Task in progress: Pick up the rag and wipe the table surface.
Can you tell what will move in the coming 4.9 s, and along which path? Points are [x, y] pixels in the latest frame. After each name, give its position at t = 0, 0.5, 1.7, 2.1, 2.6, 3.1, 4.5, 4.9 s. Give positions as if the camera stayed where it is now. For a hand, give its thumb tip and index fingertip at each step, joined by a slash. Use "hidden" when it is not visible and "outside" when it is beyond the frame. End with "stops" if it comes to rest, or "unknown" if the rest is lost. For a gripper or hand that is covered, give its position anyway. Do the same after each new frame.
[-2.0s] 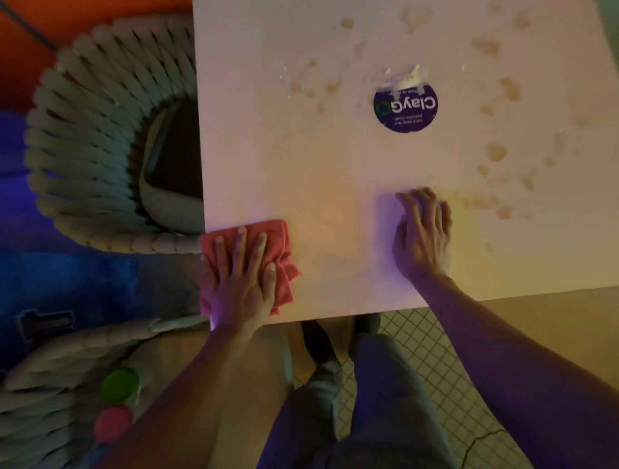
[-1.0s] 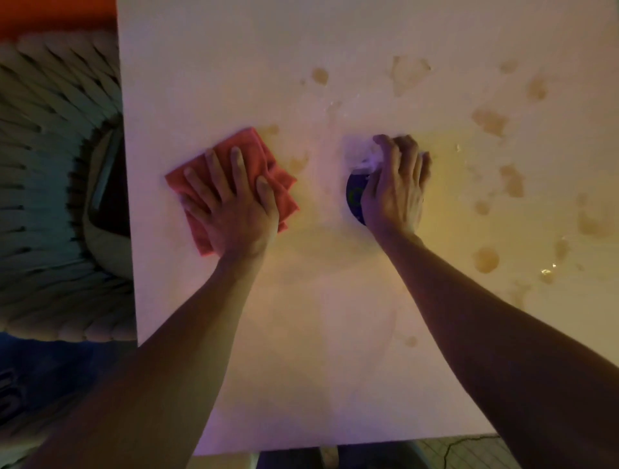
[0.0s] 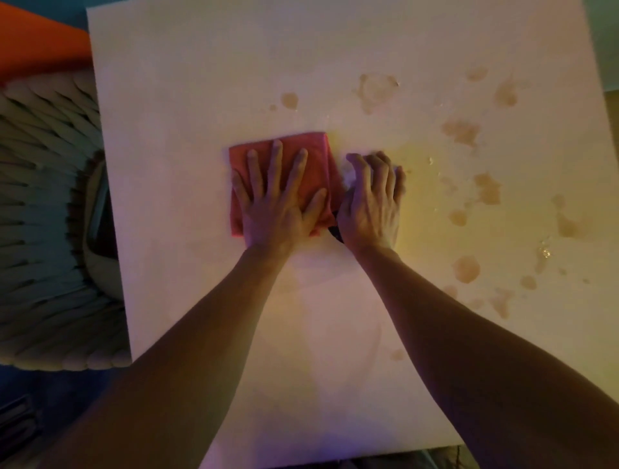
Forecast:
pink folded rag: [281, 185] [185, 193] [187, 214] [136, 140] [192, 34] [253, 94] [279, 39] [282, 44]
left hand: [318, 191]/[296, 156] [210, 191]/[194, 165] [212, 214]/[201, 186] [163, 129]/[139, 110] [220, 24]/[196, 0] [274, 105]/[278, 73] [249, 113]/[222, 97] [249, 111]/[220, 96]
right hand: [353, 192]/[355, 157] [356, 195]/[354, 158] [348, 166]/[349, 141] [325, 104]/[328, 80] [327, 104]/[325, 74] [331, 108]/[329, 75] [331, 112]/[329, 67] [262, 41]/[263, 16]

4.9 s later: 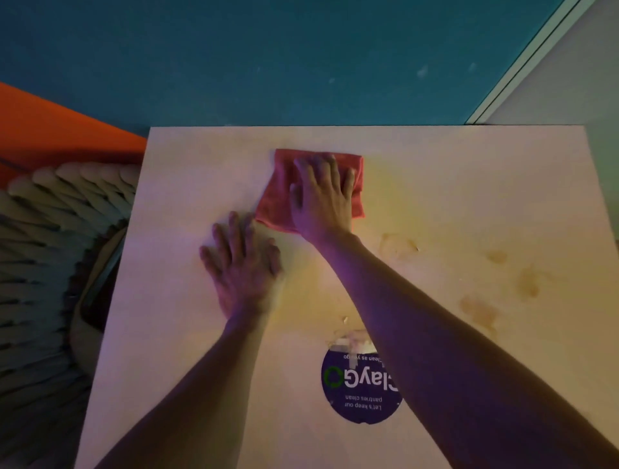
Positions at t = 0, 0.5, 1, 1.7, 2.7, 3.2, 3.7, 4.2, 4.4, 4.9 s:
pink folded rag: [313, 191] [348, 218] [423, 270] [445, 285] [484, 167] [446, 214] [533, 186] [520, 287] [546, 336] [551, 261]
left hand: [269, 247]/[245, 224] [267, 247]/[245, 220] [272, 249]/[246, 219] [325, 248]/[318, 222] [374, 223]/[363, 195] [372, 225]/[362, 197] [371, 222]/[364, 194] [382, 232]/[369, 205] [403, 273]/[387, 243] [394, 288]/[384, 257]
right hand: [295, 189]/[301, 166] [329, 219]/[337, 193] [404, 269]/[413, 238] [429, 283]/[443, 252] [465, 159]/[486, 137] [423, 219]/[438, 189] [508, 180]/[535, 158] [493, 294]/[517, 259] [517, 341]/[541, 303] [522, 262]/[550, 233]

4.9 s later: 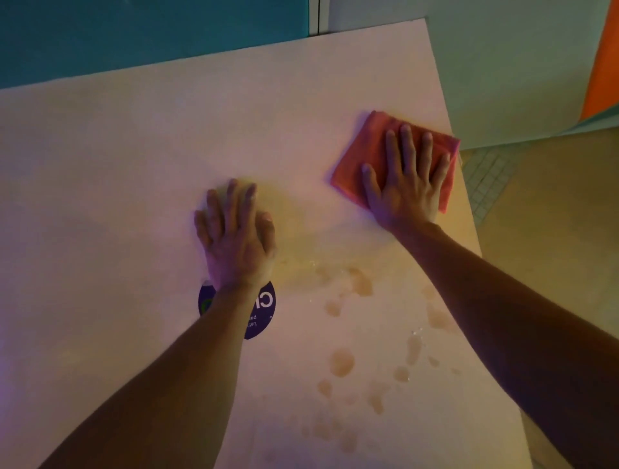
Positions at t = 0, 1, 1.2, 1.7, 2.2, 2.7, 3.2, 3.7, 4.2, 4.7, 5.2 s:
pink folded rag: [398, 163] [360, 337] [356, 315] [309, 334] [283, 345] [239, 351] [234, 342] [356, 370] [419, 376] [432, 263] [421, 272]
left hand: [257, 218]/[244, 191] [233, 251]/[223, 225] [222, 279]/[214, 254] [219, 282]/[214, 255] [150, 338]/[136, 310] [151, 338]/[137, 308] [148, 338]/[137, 308] [201, 362]/[191, 329] [300, 320]/[289, 292] [303, 317]/[290, 287] [303, 317]/[292, 285]
right hand: [368, 169]/[395, 137] [330, 344]/[358, 305] [324, 319]/[357, 282] [277, 339]/[311, 303] [254, 355]/[277, 313] [213, 364]/[227, 319] [205, 358]/[221, 313] [328, 380]/[348, 337] [388, 383]/[414, 340] [402, 272]/[428, 232] [392, 282]/[415, 243]

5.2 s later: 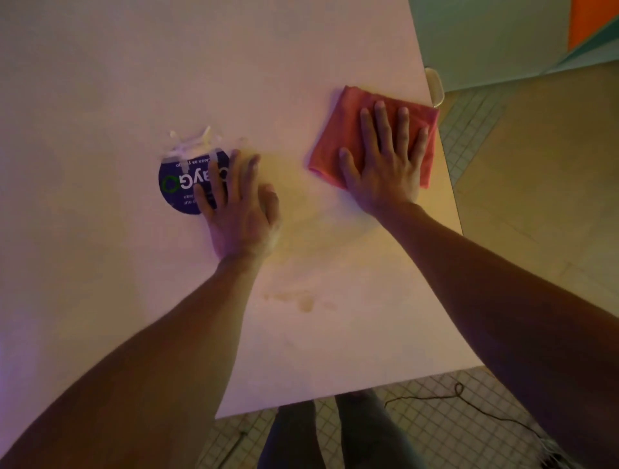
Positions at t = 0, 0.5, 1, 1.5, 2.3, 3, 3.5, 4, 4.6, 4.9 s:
pink folded rag: [375, 141] [354, 299] [332, 289] [243, 251] [286, 284] [259, 370] [179, 309] [214, 379] [191, 346] [232, 375]
left hand: [262, 192]/[250, 161] [217, 225]/[205, 198] [150, 299]/[132, 270] [150, 297]/[133, 268] [145, 297]/[133, 269] [72, 374]/[49, 351] [68, 380]/[45, 356] [62, 385]/[40, 359] [66, 384]/[42, 359] [63, 388]/[46, 361]
right hand: [347, 150]/[370, 114] [325, 309]/[352, 268] [301, 291]/[336, 257] [214, 262]/[238, 224] [257, 291]/[284, 253] [233, 381]/[252, 338] [149, 325]/[172, 283] [193, 398]/[200, 351] [164, 366]/[180, 319] [206, 394]/[217, 346]

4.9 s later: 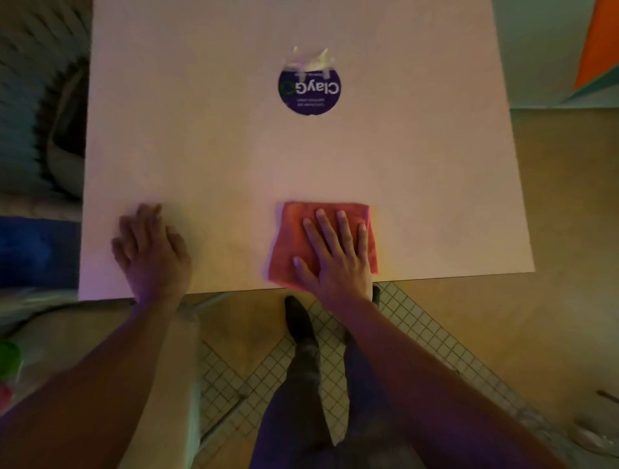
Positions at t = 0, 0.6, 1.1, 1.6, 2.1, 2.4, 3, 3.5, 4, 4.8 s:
pink folded rag: [324, 246] [441, 238] [477, 202] [488, 170] [492, 231] [487, 168] [445, 195] [409, 239] [412, 246] [426, 249]
left hand: [170, 237]/[157, 212] [334, 186]/[329, 163] [350, 184]/[341, 157] [349, 185]/[341, 157] [351, 184]/[344, 157] [349, 185]/[341, 157] [351, 185]/[343, 157] [354, 190]/[348, 173] [393, 221]/[389, 194] [402, 234]/[387, 205]
right hand: [300, 258]/[313, 221] [415, 246]/[434, 211] [452, 208]/[472, 177] [470, 175]/[495, 151] [470, 232]/[501, 211] [471, 170]/[502, 148] [422, 200]/[445, 175] [390, 250]/[398, 223] [423, 232]/[431, 201] [434, 230]/[435, 191]

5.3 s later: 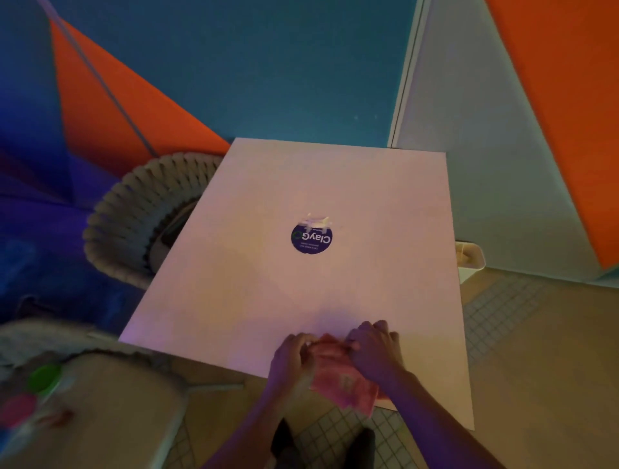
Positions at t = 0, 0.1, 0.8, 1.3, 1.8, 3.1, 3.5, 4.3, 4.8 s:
pink folded rag: [341, 373] [333, 370] [236, 308] [165, 273] [138, 247] [135, 232] [169, 216] [196, 230] [186, 226]
left hand: [309, 358]/[315, 340] [302, 359]/[305, 332] [208, 309]/[214, 304] [134, 264]/[138, 260] [105, 239]/[107, 233] [111, 219]/[112, 214] [148, 204]/[149, 195] [183, 222]/[183, 218] [180, 233]/[173, 225]
right hand: [348, 346]/[346, 339] [341, 341]/[337, 333] [251, 293]/[240, 292] [184, 261]/[178, 260] [143, 231]/[142, 231] [148, 221]/[148, 220] [181, 205]/[185, 209] [202, 220]/[212, 216] [189, 222]/[199, 211]

